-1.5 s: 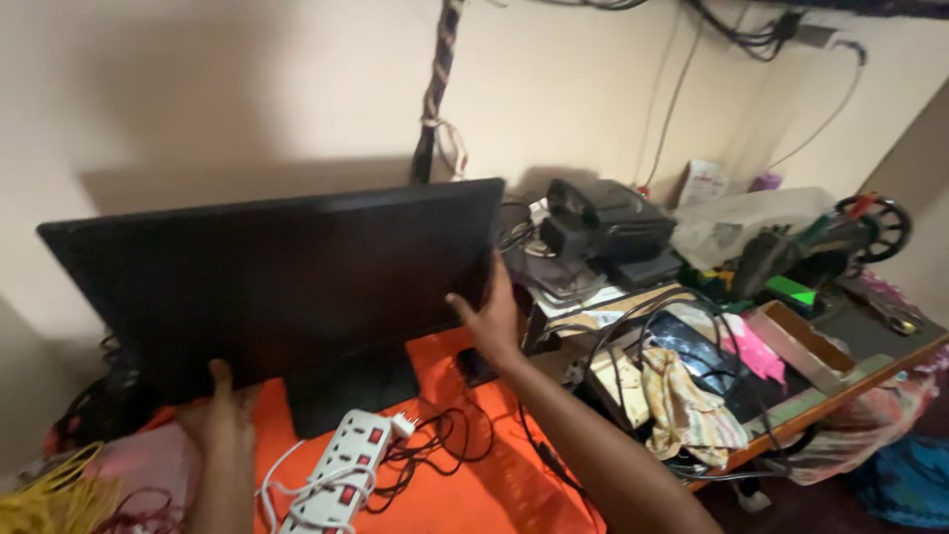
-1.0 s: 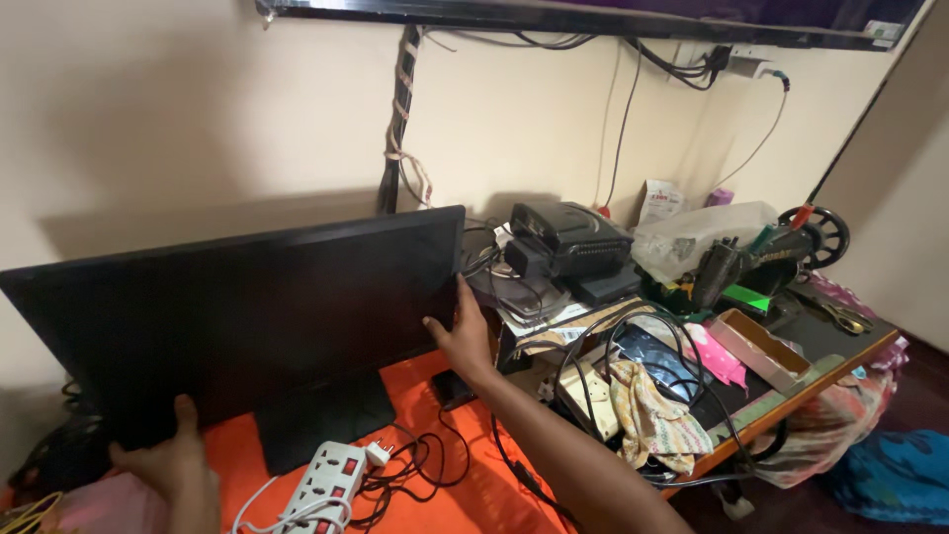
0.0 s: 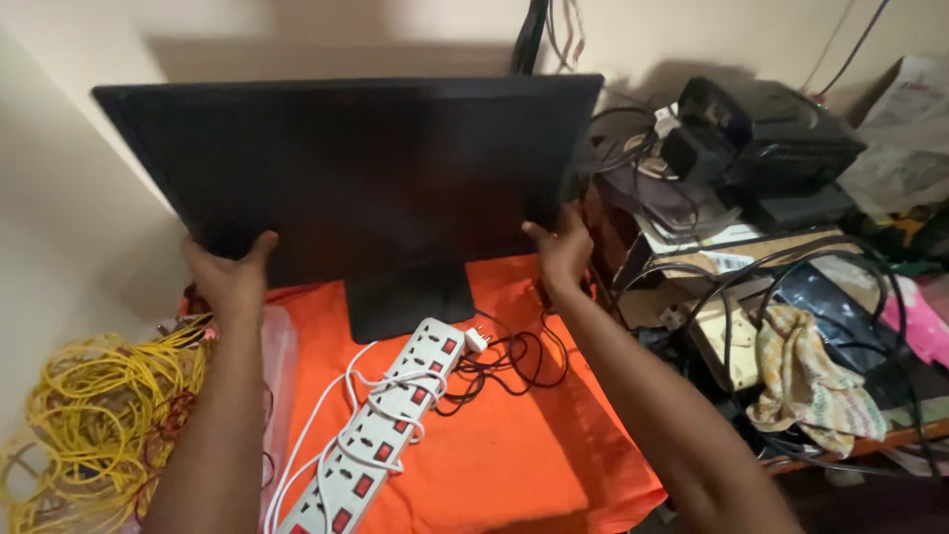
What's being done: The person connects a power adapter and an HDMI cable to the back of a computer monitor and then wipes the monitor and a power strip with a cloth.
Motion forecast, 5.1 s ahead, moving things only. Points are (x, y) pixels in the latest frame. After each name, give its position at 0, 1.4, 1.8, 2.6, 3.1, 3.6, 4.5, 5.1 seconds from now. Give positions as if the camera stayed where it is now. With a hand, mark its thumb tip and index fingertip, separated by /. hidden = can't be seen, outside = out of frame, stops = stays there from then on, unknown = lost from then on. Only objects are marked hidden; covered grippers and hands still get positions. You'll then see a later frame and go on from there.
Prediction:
black computer monitor: (371, 181) (372, 229) stops
white power strip with cord: (374, 430) (369, 476) (416, 486) (442, 472) (433, 458) (427, 456) (418, 466) (418, 466)
yellow checkered cloth: (813, 378) (813, 378) (813, 378) (813, 378) (813, 378) (813, 378) (775, 376) (686, 471)
left hand: (274, 237)/(206, 222) (427, 448)/(391, 402) (456, 501)/(452, 445) (391, 367)/(359, 355) (365, 370)/(372, 360) (392, 362)/(372, 350) (420, 365)/(417, 374) outside/(634, 441)
right hand: (526, 224)/(558, 199) (534, 349)/(535, 337) (543, 425)/(549, 398) (459, 363)/(465, 345) (480, 351)/(491, 347) (470, 348)/(485, 349) (791, 394)/(825, 401) (748, 438)/(736, 408)

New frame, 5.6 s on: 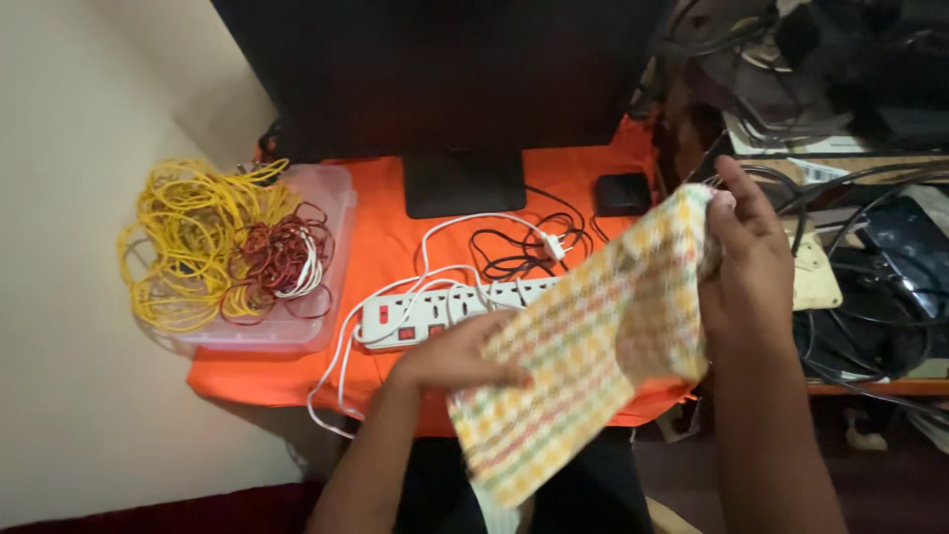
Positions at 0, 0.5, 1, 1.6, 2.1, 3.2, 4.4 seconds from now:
yellow checkered cloth: (586, 341) (537, 304) (544, 282) (515, 289) (465, 315) (467, 267) (532, 298)
left hand: (522, 376)/(530, 325) (469, 387)/(484, 320) (413, 319)/(440, 295) (443, 316)/(417, 290) (398, 282)/(388, 260) (326, 230)/(315, 223) (534, 340)/(511, 299)
right hand: (717, 196)/(720, 161) (598, 323)/(608, 274) (673, 254)/(658, 235) (572, 278)/(555, 253) (524, 331)/(522, 293) (617, 243)/(623, 224) (545, 386)/(522, 341)

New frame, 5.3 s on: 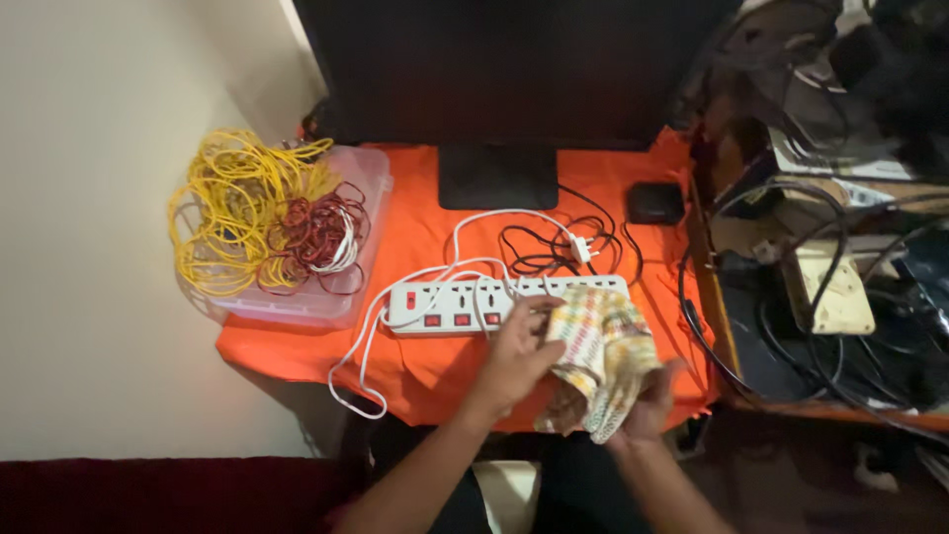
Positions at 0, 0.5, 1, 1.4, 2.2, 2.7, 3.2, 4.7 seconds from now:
yellow checkered cloth: (598, 356) (598, 151) (513, 180) (493, 176) (555, 183) (560, 172) outside (902, 321)
left hand: (567, 342)/(562, 298) (519, 236)/(482, 191) (509, 242)/(480, 206) (513, 246)/(451, 197) (523, 245)/(447, 202) (515, 249)/(443, 203) (513, 241)/(443, 198) (545, 350)/(528, 281)
right hand: (685, 364)/(610, 319) (562, 193)/(571, 172) (475, 196)/(488, 160) (460, 191)/(451, 162) (510, 195)/(527, 153) (614, 160)/(588, 151) outside (733, 217)/(707, 189)

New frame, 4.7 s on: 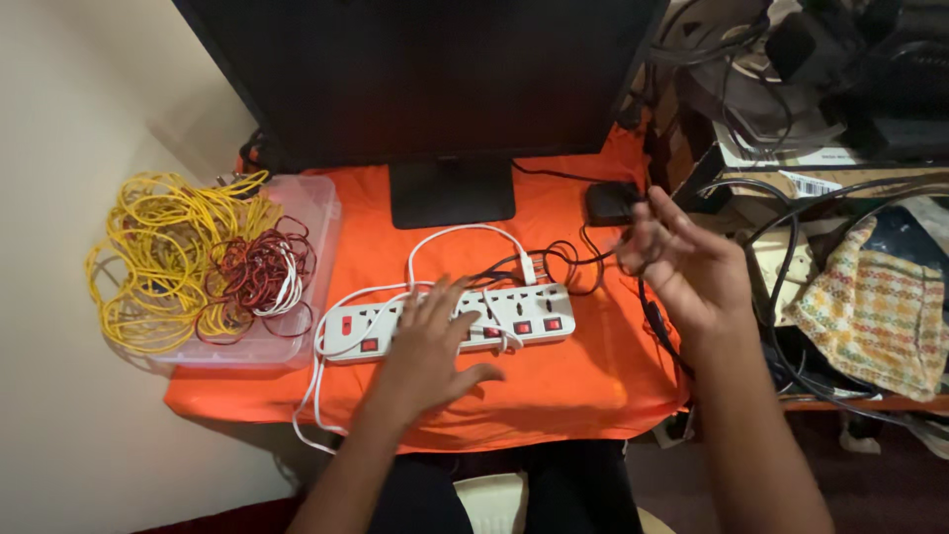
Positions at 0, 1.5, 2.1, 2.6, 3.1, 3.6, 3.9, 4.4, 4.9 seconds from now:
white power strip with cord: (448, 322) (370, 286) (378, 280) (375, 288) stops
left hand: (501, 375)/(478, 303) (365, 292)/(397, 272) (541, 261)/(531, 253) (298, 197)/(300, 196) (328, 201)/(320, 193) (474, 255)/(470, 215) (389, 200)/(399, 173) (338, 164)/(317, 157) (572, 381)/(563, 320)
right hand: (676, 220)/(650, 190) (632, 267)/(618, 236) (573, 280)/(582, 255) (578, 284)/(596, 255) (582, 286)/(588, 259) (567, 299)/(567, 273) (566, 301)/(568, 278) (560, 308)/(560, 282) (603, 286)/(580, 276)

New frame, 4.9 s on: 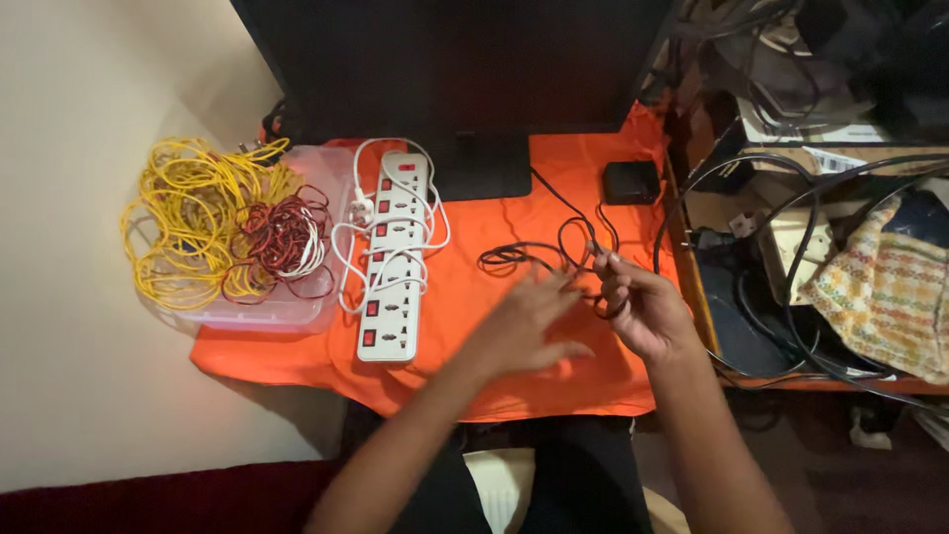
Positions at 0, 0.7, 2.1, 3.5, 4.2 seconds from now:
left hand: (588, 352)/(581, 292) (481, 304)/(500, 302) (412, 299)/(422, 296) (470, 267)/(483, 275) (555, 390)/(556, 348)
right hand: (623, 259)/(600, 248) (531, 380)/(516, 350) (584, 377)/(569, 369) (561, 389)/(560, 371) (561, 365)/(556, 354)

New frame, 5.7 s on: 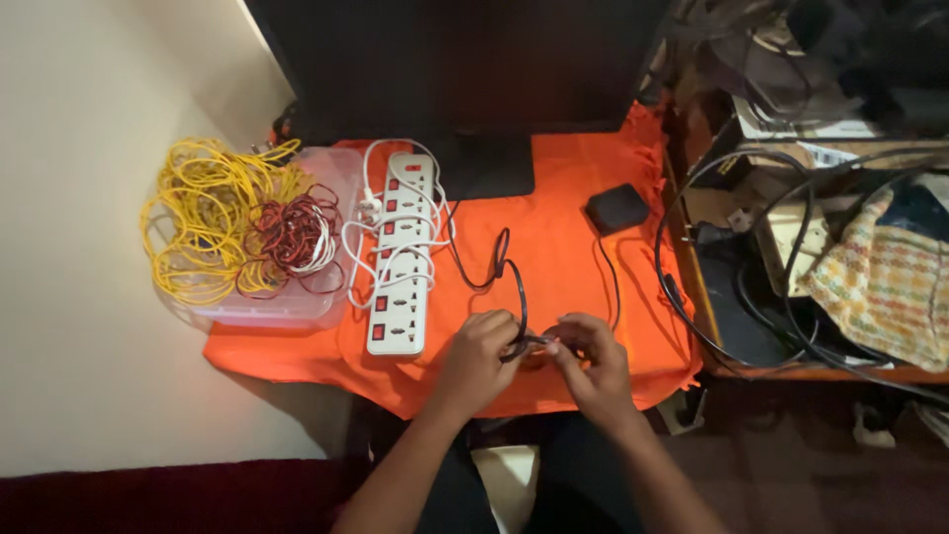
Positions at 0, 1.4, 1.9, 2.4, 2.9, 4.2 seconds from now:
yellow checkered cloth: (884, 282) (884, 282) (891, 264) outside (524, 285) (487, 248)
black power adapter with cable: (615, 209) (594, 301) (513, 239) (407, 202) (441, 207) (429, 197)
left hand: (528, 345)/(518, 336) (556, 301)/(524, 252) (517, 262)/(487, 214) (419, 213)/(370, 187) (433, 222)/(453, 188) (429, 219)/(417, 187)
right hand: (548, 345)/(555, 323) (583, 333)/(611, 272) (848, 242)/(883, 239) (924, 266)/outside (491, 307)/(519, 252) (497, 287)/(491, 246)

